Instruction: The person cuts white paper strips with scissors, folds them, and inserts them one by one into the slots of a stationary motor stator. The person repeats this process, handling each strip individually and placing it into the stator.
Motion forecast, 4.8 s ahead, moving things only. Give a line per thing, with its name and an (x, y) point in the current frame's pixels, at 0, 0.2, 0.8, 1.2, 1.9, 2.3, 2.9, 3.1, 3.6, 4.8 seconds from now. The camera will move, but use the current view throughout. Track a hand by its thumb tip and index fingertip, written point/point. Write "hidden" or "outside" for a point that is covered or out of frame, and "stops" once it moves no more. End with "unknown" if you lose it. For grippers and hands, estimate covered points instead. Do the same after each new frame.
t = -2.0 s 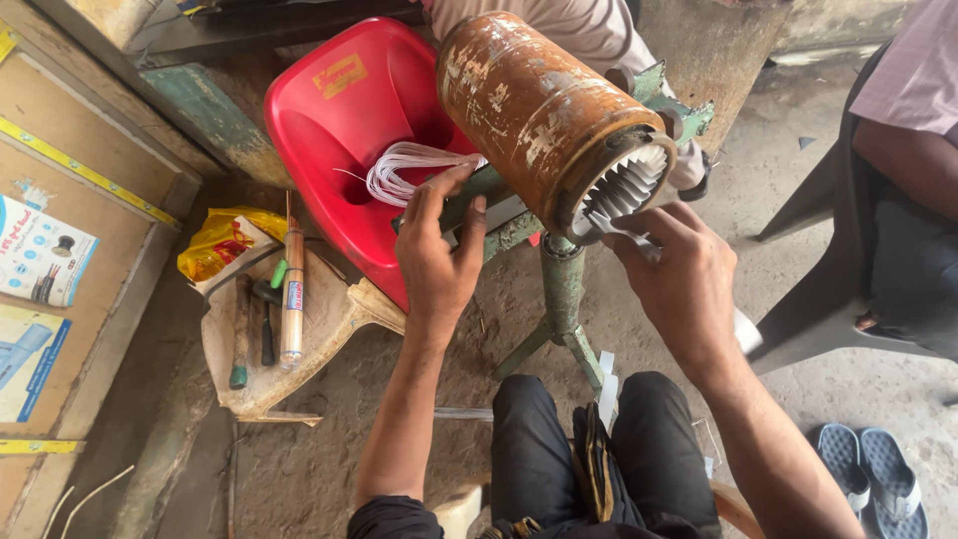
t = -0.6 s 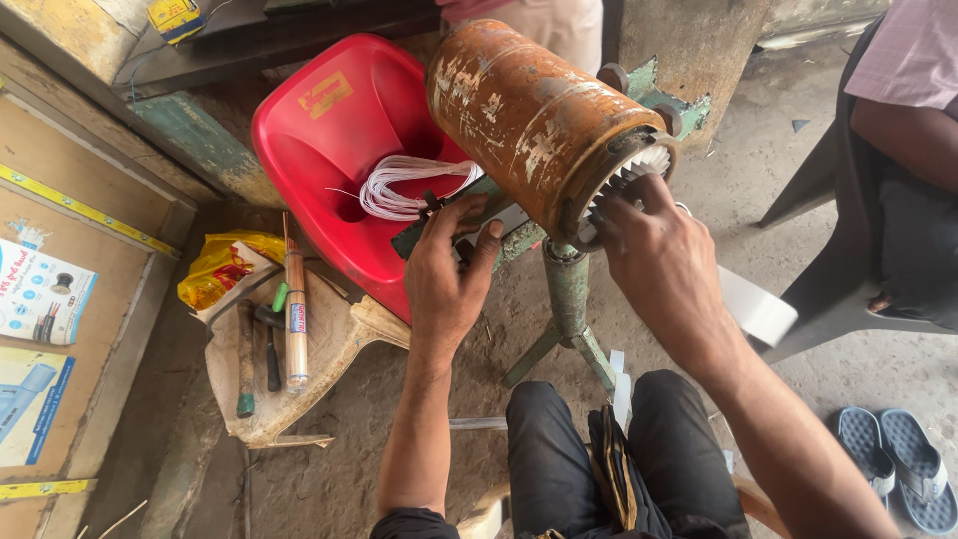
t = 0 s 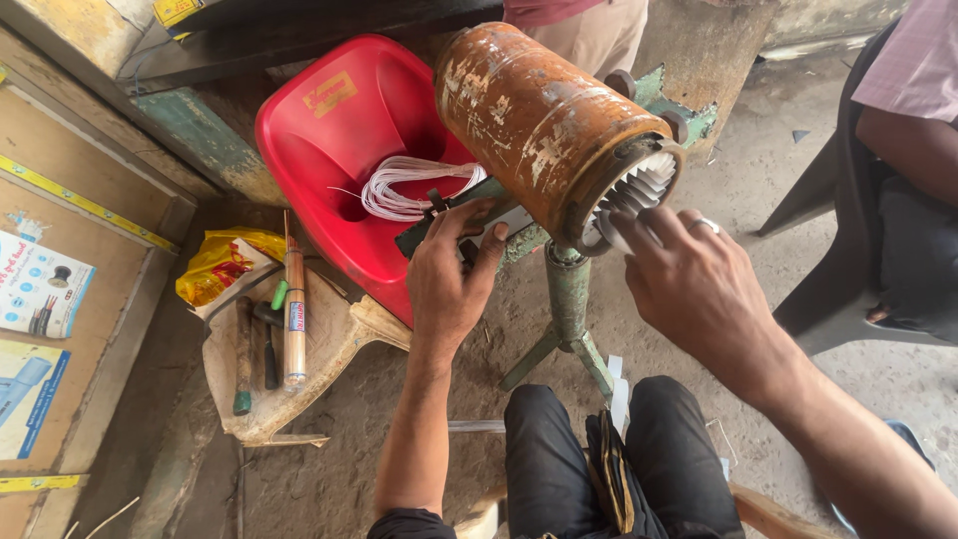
white paper strip: (612, 235) (613, 229) (614, 237) (627, 259) (621, 237) (628, 233) (630, 257) (632, 249) stops
right hand: (631, 262)/(617, 213) (628, 257)/(616, 220) (609, 243)/(629, 226) (608, 275)/(633, 235) (617, 266)/(641, 213) (625, 245)/(646, 227) (608, 276)/(628, 234) (622, 272)/(651, 229) (632, 264)/(653, 241) (630, 266)/(645, 238)

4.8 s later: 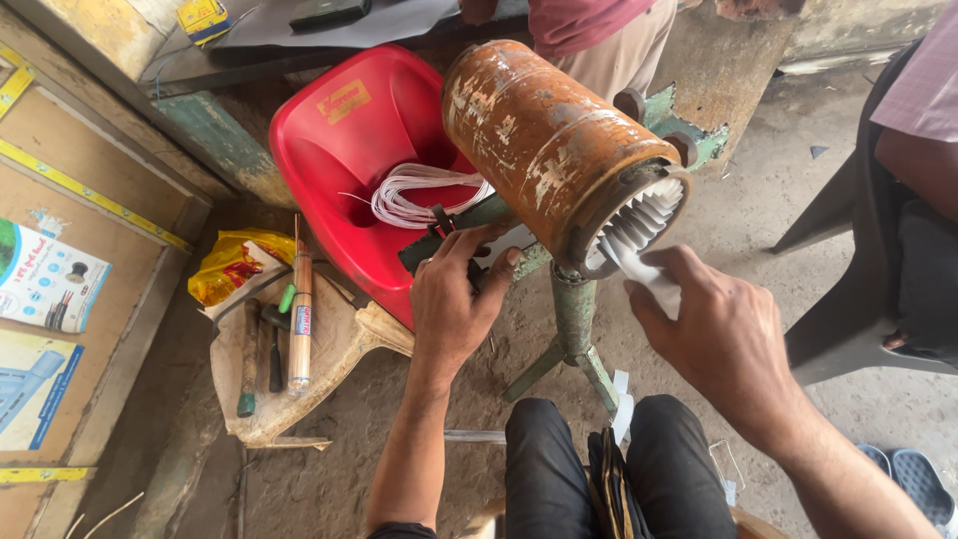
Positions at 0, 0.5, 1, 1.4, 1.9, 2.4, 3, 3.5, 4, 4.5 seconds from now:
white paper strip: (641, 271) (627, 262) (633, 289) (631, 410) (621, 415) (656, 434) (693, 338) (640, 269) (635, 268) (629, 263)
left hand: (520, 252)/(500, 230) (519, 252)/(500, 232) (502, 273)/(492, 250) (608, 405)/(620, 346) (589, 439)/(612, 354) (614, 407)/(627, 383) (557, 343)/(543, 317) (461, 258)/(461, 242) (460, 264)/(462, 246) (462, 266)/(466, 250)
right hand: (636, 293)/(653, 265) (634, 281)/(650, 287) (665, 340)/(684, 340) (637, 443)/(649, 431) (640, 458)/(652, 447) (620, 426)/(634, 396) (652, 327)/(668, 291) (620, 265)/(625, 246) (619, 255)/(624, 240) (615, 257)/(615, 236)

